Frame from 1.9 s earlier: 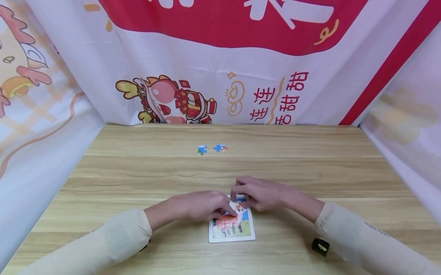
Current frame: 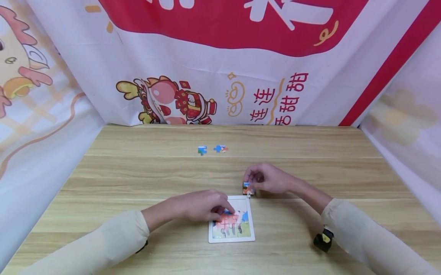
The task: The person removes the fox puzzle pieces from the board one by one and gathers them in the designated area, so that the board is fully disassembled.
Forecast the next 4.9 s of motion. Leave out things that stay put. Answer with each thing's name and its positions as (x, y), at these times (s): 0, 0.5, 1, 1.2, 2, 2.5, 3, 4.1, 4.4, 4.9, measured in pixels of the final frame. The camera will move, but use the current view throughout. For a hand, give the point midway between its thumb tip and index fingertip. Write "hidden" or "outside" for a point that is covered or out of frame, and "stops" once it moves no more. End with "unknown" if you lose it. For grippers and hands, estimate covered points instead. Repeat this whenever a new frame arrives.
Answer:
blue and orange fox head puzzle piece: (248, 189) (247, 176) (243, 168) (241, 164) (235, 151) stops
right hand: (243, 185) (244, 172) (240, 165) (238, 161) (233, 146) (233, 146) (233, 145) (236, 147) (238, 159) (238, 179)

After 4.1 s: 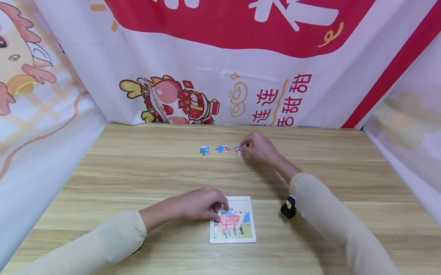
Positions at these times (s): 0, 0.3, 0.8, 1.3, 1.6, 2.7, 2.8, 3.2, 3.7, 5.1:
orange puzzle piece with dark green edge: (221, 218) (221, 218) (221, 218) (221, 218) (221, 218) (220, 218) (220, 218) (221, 218) (222, 218) (220, 199)
left hand: (222, 216) (222, 215) (219, 216) (217, 217) (216, 218) (216, 217) (216, 217) (216, 216) (216, 215) (215, 195)
right hand: (238, 148) (240, 159) (240, 180) (237, 203) (234, 216) (230, 234) stops

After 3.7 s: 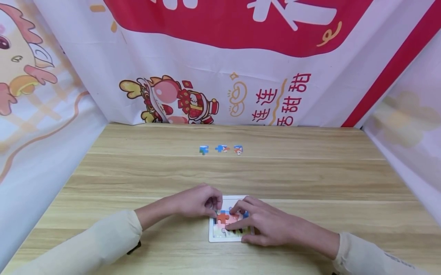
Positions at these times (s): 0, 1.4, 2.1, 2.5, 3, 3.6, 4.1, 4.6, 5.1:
orange puzzle piece with dark green edge: (220, 217) (219, 198) (215, 185) (211, 176) (205, 166) stops
left hand: (214, 214) (214, 194) (210, 182) (206, 173) (200, 164) stops

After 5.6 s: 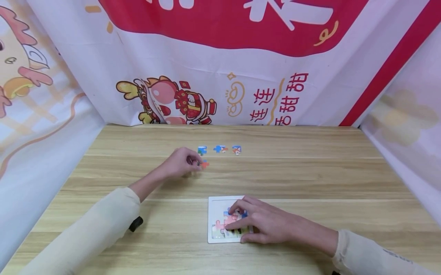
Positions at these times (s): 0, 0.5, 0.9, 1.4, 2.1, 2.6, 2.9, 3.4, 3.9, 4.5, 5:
left hand: (199, 166) (211, 184) (219, 200) (225, 210) (225, 213) (225, 214) (226, 215) (226, 214) (225, 214) (224, 212) (224, 204)

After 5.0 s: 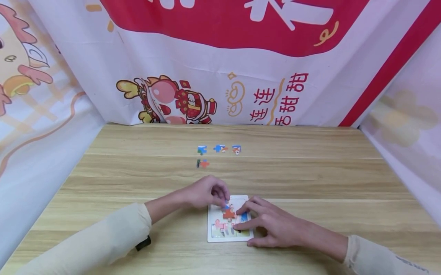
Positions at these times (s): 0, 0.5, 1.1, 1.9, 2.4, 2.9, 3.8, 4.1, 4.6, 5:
orange and blue fox body puzzle piece: (229, 212) (225, 198) (222, 184) (221, 165) stops
left hand: (223, 203) (221, 189) (219, 176) (216, 158) (218, 157) (219, 156) (218, 156) (217, 156) (219, 180) (220, 199)

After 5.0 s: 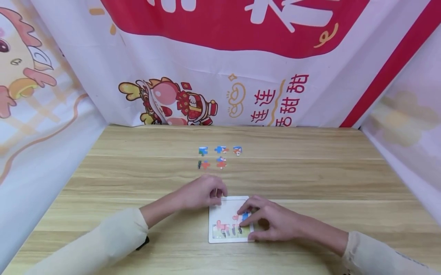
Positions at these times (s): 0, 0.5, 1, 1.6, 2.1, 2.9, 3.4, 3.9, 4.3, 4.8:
left hand: (221, 199) (225, 215) (228, 232) stops
right hand: (239, 231) (241, 226) (238, 217) (236, 217) (236, 218) (237, 215) stops

